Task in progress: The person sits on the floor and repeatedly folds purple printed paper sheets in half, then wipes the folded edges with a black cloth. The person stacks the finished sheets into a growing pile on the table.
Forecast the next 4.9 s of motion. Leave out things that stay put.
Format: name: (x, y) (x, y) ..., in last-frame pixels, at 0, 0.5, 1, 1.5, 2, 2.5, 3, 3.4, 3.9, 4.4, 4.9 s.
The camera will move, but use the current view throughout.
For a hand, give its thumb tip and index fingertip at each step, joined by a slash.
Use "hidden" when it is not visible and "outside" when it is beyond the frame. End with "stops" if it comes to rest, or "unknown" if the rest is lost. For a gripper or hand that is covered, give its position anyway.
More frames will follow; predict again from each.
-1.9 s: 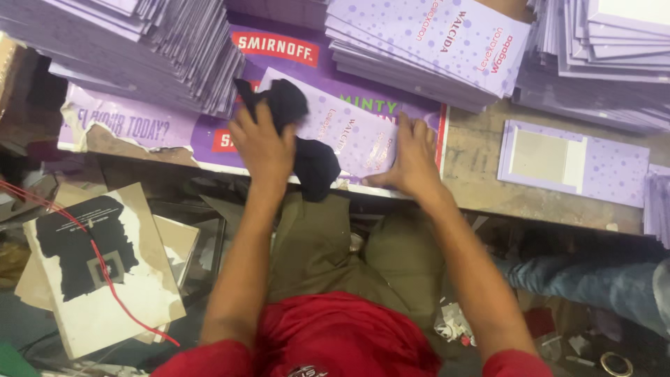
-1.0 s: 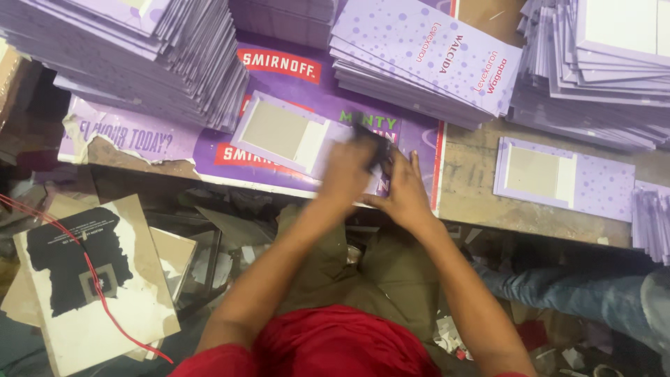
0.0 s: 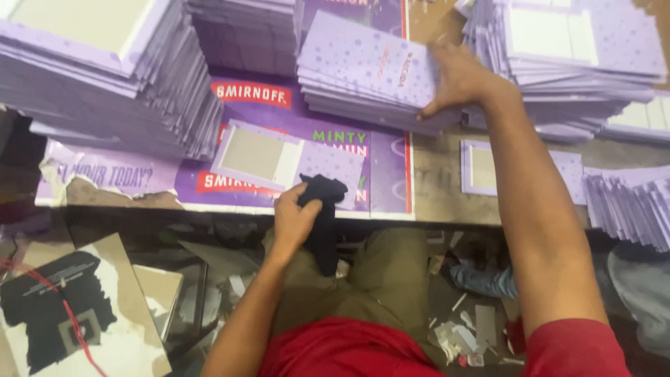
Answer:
black cloth: (322, 209) (322, 210) (275, 161) (352, 173) (339, 234) (295, 235) (215, 226) (288, 169) (310, 204) (337, 241) (330, 252)
purple dotted card: (382, 61) (387, 51) (303, 179) (299, 168) (305, 163) (320, 141) (292, 175) (286, 174) (277, 182) (279, 182) (289, 180)
left hand: (317, 198)/(316, 181) (316, 203)/(319, 189) (266, 177)/(251, 144) (353, 200)/(350, 175) (325, 215)/(341, 209) (274, 225)/(294, 213) (198, 238)/(190, 201) (318, 179)/(308, 148) (350, 213)/(345, 201) (339, 262)/(336, 248) (333, 271)/(330, 261)
right hand: (422, 117)/(433, 41) (431, 108)/(443, 23) (347, 232)/(356, 169) (357, 233)/(376, 168) (353, 211)/(372, 154) (383, 163)/(389, 156) (368, 188)/(347, 178) (362, 189)/(357, 159) (356, 181)/(356, 162) (357, 174)/(357, 156) (423, 124)/(425, 49)

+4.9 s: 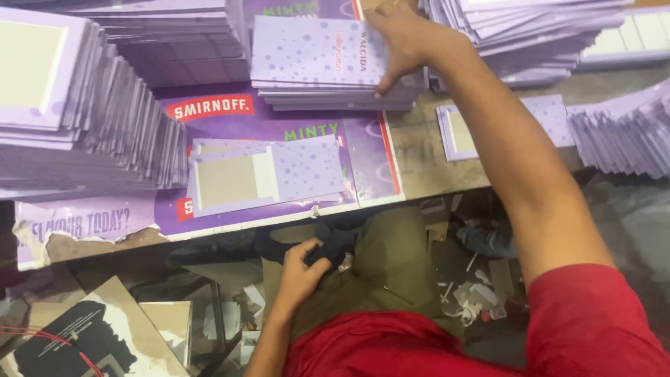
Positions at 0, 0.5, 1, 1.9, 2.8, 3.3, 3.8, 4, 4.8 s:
black cloth: (319, 241) (311, 240) (307, 238) (274, 252) (316, 159) (262, 161) (232, 239) (214, 210) (293, 137)
purple dotted card: (330, 52) (335, 47) (335, 37) (300, 124) (263, 182) (261, 183) (258, 168) (263, 177) (260, 175)
left hand: (326, 258)/(322, 249) (323, 256)/(322, 251) (322, 256)/(320, 249) (283, 271)/(269, 253) (339, 182)/(329, 166) (296, 174)/(286, 168) (255, 255)/(225, 241) (232, 225)/(203, 211) (292, 157)/(291, 140)
right hand: (382, 92)/(367, 13) (385, 88)/(357, 14) (382, 86)/outside (345, 121)/(328, 84) (332, 196)/(327, 124) (336, 205)/(314, 130) (338, 164)/(333, 157) (324, 218)/(307, 189) (327, 209)/(336, 127)

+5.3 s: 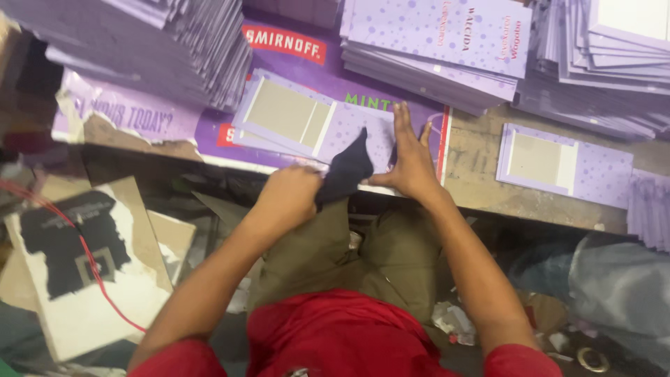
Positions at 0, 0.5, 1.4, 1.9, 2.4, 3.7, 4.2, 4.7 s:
black cloth: (345, 173) (341, 150) (297, 67) (280, 133) (270, 52) stops
purple dotted card: (319, 126) (323, 124) (335, 122) (373, 149) (371, 159) (343, 141) (349, 136) (348, 134)
left hand: (308, 199)/(316, 185) (394, 141)/(400, 119) (301, 65)/(288, 49) (309, 27)/(313, 11) (367, 92)/(369, 68) (365, 128)/(361, 97) (351, 115)/(341, 109) (361, 161)/(351, 122)
right hand: (368, 182)/(402, 102) (372, 179)/(408, 113) (375, 180)/(407, 112) (441, 166)/(442, 144) (437, 160)/(435, 141) (398, 151)/(411, 132) (395, 147)/(398, 134) (389, 150)/(391, 142)

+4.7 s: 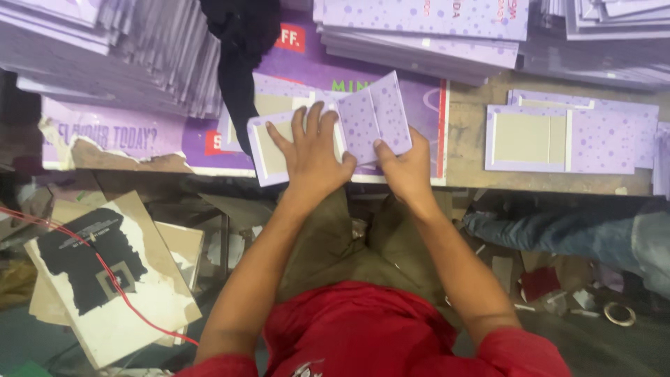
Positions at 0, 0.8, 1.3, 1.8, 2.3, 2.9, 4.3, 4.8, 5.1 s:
purple dotted card: (333, 131) (333, 133) (334, 137) (334, 135) (332, 141) (327, 138) (351, 156) outside (236, 211)
left hand: (350, 159)/(334, 118) (337, 115)/(315, 82) (340, 112)/(318, 81) (341, 114)/(318, 82) (347, 180)/(322, 141) (345, 160)/(313, 124) (309, 178)/(318, 151) outside (189, 242)/(199, 224)
right hand: (380, 144)/(381, 135) (382, 146)/(384, 137) (383, 146)/(385, 136) (382, 147)/(384, 137) (380, 146)/(383, 136) (372, 150)/(386, 132) (415, 179)/(429, 146) (297, 74)/(289, 39) (407, 152)/(386, 128)

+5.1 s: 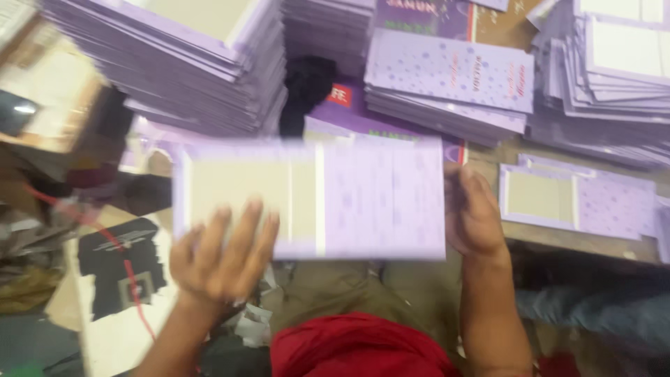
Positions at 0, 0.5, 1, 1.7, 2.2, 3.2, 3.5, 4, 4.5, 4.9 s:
purple dotted card: hidden (342, 191) (411, 230) (548, 308) (468, 255) hidden hidden hidden (426, 177) (426, 177)
purple dotted card: (351, 132) (339, 153) (459, 172) (528, 236) (428, 183) (375, 161) (374, 160) (375, 160) (373, 159) (369, 161)
purple dotted card: (312, 199) (330, 259) (455, 281) (347, 166) (366, 134) stops
left hand: (258, 226)/(269, 212) (283, 269)/(292, 258) (372, 249)/(378, 246) (309, 160)/(326, 132) (288, 145)/(285, 122) (408, 203)/(407, 151) (409, 204)/(410, 150) (404, 210)/(402, 146) stops
right hand: (439, 179)/(420, 160) (370, 198)/(376, 129) (476, 231)/(503, 147) (528, 307)/(595, 260) (441, 253)/(470, 187) (415, 179)/(439, 171) (418, 170)/(429, 167) (408, 189)/(433, 166) (415, 163)/(440, 151) (411, 170)/(434, 159)

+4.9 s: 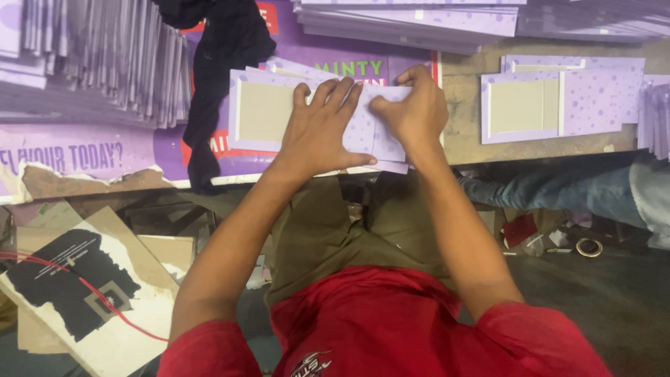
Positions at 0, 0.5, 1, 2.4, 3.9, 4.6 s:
purple dotted card: (385, 167) (385, 167) (385, 167) (385, 167) (385, 167) (369, 145)
purple dotted card: (318, 117) (318, 119) (317, 117) (322, 115) (305, 140) (275, 125)
left hand: (373, 166)/(357, 87) (368, 170)/(353, 88) (364, 174)/(351, 86) (358, 133)/(350, 87) (323, 157)/(314, 128) (284, 147)/(279, 124)
right hand: (376, 106)/(402, 84) (375, 93)/(413, 61) (374, 150)/(413, 121) (387, 133)/(394, 111) (350, 200)/(351, 157) (410, 153)/(421, 119)

